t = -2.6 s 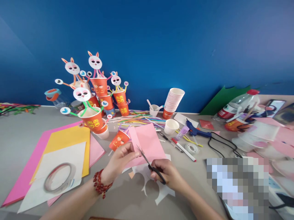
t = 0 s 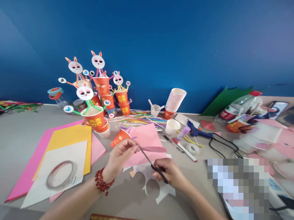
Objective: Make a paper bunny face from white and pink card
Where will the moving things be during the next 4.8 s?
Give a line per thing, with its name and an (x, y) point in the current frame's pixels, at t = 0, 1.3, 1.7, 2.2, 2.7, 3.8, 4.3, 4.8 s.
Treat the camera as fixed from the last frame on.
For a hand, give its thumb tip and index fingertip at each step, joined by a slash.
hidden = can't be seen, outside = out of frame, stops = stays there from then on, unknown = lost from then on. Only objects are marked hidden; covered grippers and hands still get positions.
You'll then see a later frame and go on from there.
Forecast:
pink card strip: (151, 149) (153, 150) (154, 155) stops

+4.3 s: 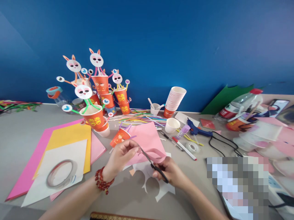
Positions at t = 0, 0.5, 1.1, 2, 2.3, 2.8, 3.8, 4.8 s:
black-handled scissors: (153, 164) (152, 164) (152, 164) (153, 162) (160, 154) (160, 156) (151, 163) (151, 165)
pink card strip: (153, 152) (153, 153) (154, 154) hidden hidden hidden (161, 154) (161, 154)
small pink card cutout: hidden hidden hidden (137, 148) (143, 152) (153, 160) (142, 149) (142, 150)
left hand: (139, 147)/(139, 150) (138, 146)/(137, 149) (138, 145)/(137, 148) (137, 145)/(137, 149) (142, 150)/(142, 154) (150, 160)/(151, 163) (143, 149)/(142, 153) (143, 150)/(142, 154)
right hand: (152, 174)/(163, 176) (151, 174)/(163, 176) (150, 174)/(164, 173) (150, 170)/(163, 172) (153, 163)/(153, 160) (151, 165)/(154, 159) (149, 172)/(156, 173) (148, 173)/(154, 174)

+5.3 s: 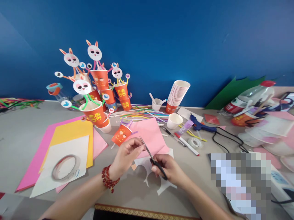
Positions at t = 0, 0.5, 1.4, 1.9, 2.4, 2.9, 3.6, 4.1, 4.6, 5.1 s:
black-handled scissors: (153, 159) (153, 159) (154, 161) (154, 160) (154, 160) (155, 160) (163, 151) (161, 151) (164, 152) (164, 151)
small pink card cutout: (143, 145) (143, 146) (144, 147) (144, 147) (144, 147) (144, 148) (151, 154) (154, 158) stops
left hand: (144, 146)/(143, 150) (143, 145)/(143, 149) (145, 147)/(143, 150) (144, 147)/(142, 149) (145, 147)/(143, 149) (144, 148)/(144, 149) (150, 152)/(147, 156) (154, 158)/(153, 160) stops
right hand: (150, 169)/(157, 170) (150, 169)/(159, 170) (151, 170)/(160, 170) (151, 170)/(163, 168) (151, 170)/(164, 167) (151, 170)/(165, 166) (153, 160)/(153, 155) (153, 161)/(157, 161) (154, 160)/(156, 159) (153, 157)/(156, 158)

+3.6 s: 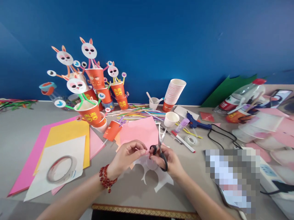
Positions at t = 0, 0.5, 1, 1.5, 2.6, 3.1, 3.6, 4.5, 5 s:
black-handled scissors: (160, 149) (158, 149) (161, 150) (160, 149) (148, 157) (148, 157) (149, 156) (149, 157) (150, 158)
small pink card cutout: (147, 152) (151, 156) (151, 155) (151, 155) (142, 144) stops
left hand: (146, 150)/(144, 154) (151, 156)/(150, 158) (152, 153)/(150, 157) (152, 154)/(150, 157) (143, 143)/(141, 146) stops
right hand: (150, 158)/(150, 153) (150, 159)/(154, 159) (150, 158)/(153, 157) (150, 155)/(153, 156) (144, 165)/(152, 166) (144, 165)/(151, 167) (146, 164)/(152, 168) (146, 166)/(154, 167) (147, 167)/(156, 167)

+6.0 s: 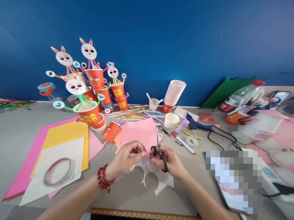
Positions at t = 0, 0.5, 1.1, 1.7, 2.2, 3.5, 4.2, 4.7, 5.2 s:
black-handled scissors: (159, 151) (160, 152) (154, 155) (150, 161) stops
small pink card cutout: (147, 153) (152, 157) (145, 150) (142, 148) (142, 148) (141, 147) stops
left hand: (146, 153)/(144, 155) (152, 159)/(150, 160) (146, 149)/(144, 154) (143, 147)/(140, 153) (143, 147)/(140, 152) (142, 146)/(139, 152) (141, 146)/(138, 151) stops
right hand: (150, 161)/(153, 157) (151, 159)/(154, 160) (150, 163)/(153, 165) (148, 170)/(153, 171) (147, 170)/(154, 171) (148, 169)/(155, 170) (149, 170)/(157, 171) (149, 170)/(159, 169) (149, 170)/(160, 169)

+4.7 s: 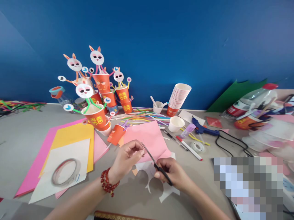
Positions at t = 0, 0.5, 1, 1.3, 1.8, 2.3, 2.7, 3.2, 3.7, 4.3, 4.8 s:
black-handled scissors: (156, 165) (156, 164) (156, 165) (156, 164) (168, 149) (191, 171) (190, 181) (201, 201) stops
small pink card cutout: (144, 150) (144, 150) (144, 150) (144, 151) (143, 148) (141, 146) (137, 143) (148, 160) (148, 159) (149, 159) (152, 157)
left hand: (145, 150)/(143, 154) (144, 150)/(142, 154) (143, 150)/(142, 154) (143, 150)/(142, 154) (143, 147)/(143, 150) (143, 145)/(141, 147) (138, 143)/(137, 145) (147, 158)/(144, 158) (148, 160)/(146, 159) (144, 154)/(143, 158) (155, 157)/(148, 158)
right hand: (154, 175)/(164, 175) (153, 175)/(165, 175) (153, 176)/(166, 173) (153, 174)/(167, 173) (162, 152)/(167, 154) (187, 169)/(196, 171) (190, 178)/(193, 177) (154, 163)/(153, 160) (149, 158)/(151, 161) (151, 155)/(154, 159) (154, 156)/(155, 160)

